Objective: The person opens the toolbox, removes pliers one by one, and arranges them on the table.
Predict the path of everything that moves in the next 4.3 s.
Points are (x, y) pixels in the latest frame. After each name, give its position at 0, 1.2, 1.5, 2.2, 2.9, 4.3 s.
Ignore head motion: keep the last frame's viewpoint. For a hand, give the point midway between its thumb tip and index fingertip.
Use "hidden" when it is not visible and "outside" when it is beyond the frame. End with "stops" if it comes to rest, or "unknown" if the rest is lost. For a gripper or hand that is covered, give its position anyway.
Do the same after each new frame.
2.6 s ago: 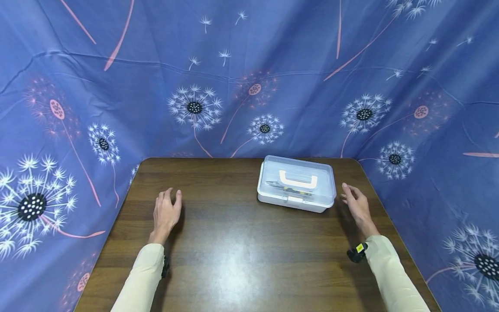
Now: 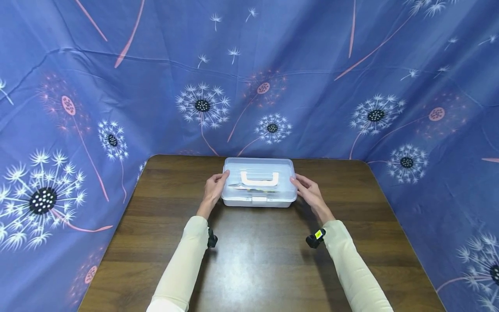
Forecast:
clear and white plastic toolbox: (259, 183) (257, 197) (257, 203) (257, 213) stops
left hand: (230, 174) (225, 190) (224, 196) (222, 207) (222, 196) (222, 195)
right hand: (298, 177) (299, 191) (299, 197) (301, 210) (307, 231) (265, 241)

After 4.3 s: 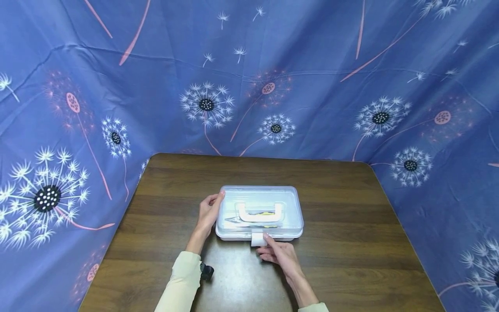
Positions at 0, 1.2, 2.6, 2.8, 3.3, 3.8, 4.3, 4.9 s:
clear and white plastic toolbox: (260, 214) (259, 214) (260, 214) (260, 213) (260, 210) (259, 209) (259, 205) (259, 203)
right hand: (267, 242) (267, 250) (303, 227) (305, 224) (306, 211) (307, 191) (308, 175) (301, 176)

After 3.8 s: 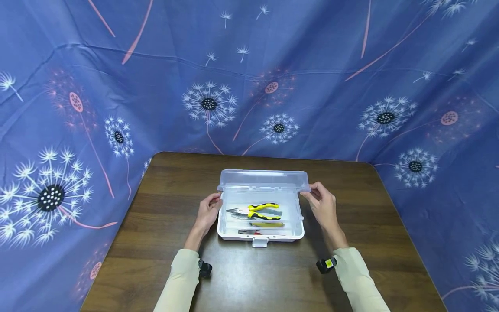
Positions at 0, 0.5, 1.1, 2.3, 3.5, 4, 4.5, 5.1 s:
yellow needle-nose pliers: (255, 211) (255, 211) (255, 211) (255, 211) (255, 211) (250, 167) (250, 166) (256, 162)
right hand: (310, 192) (311, 175) (304, 176) (299, 179) (270, 162) (255, 169) (253, 171) (258, 165)

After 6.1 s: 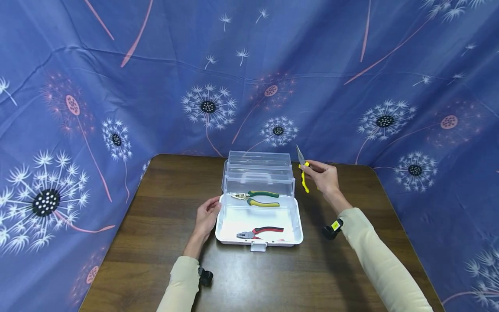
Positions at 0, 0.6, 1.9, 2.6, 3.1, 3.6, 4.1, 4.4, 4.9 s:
yellow needle-nose pliers: (303, 167) (315, 187) (319, 206) (322, 212) stops
right hand: (310, 164) (323, 185) (328, 205) (317, 189) (295, 182) (270, 189) (255, 197) (253, 197) (251, 201)

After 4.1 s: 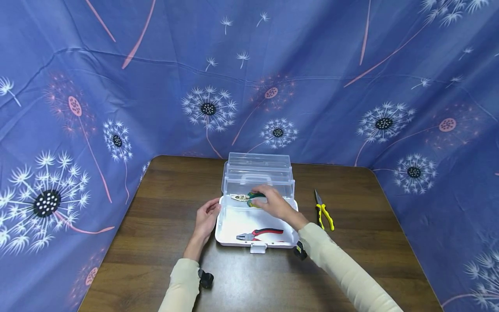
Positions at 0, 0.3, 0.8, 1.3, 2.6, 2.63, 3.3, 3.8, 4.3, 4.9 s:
green and yellow pliers: (251, 198) (251, 199) (250, 199) (252, 197) (301, 187) (301, 187) (330, 194) (340, 200) (336, 206) (337, 207)
right hand: (255, 198) (253, 198) (251, 203) (249, 200) (303, 183) (305, 183) (334, 191) (346, 197) (343, 203) (345, 203)

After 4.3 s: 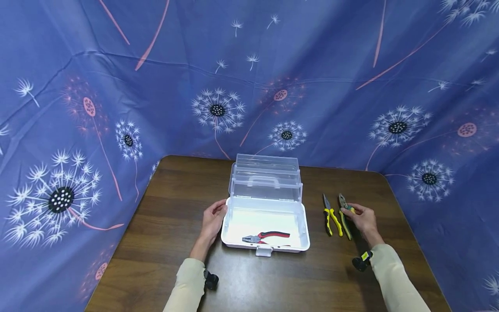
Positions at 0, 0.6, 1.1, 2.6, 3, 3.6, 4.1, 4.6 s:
red and black pliers: (262, 237) (262, 237) (262, 237) (261, 237) (261, 236) (258, 230) (268, 224) (293, 211)
right hand: (352, 208) (355, 208) (338, 205) (268, 234) (265, 241) (260, 237) (267, 231) (291, 213)

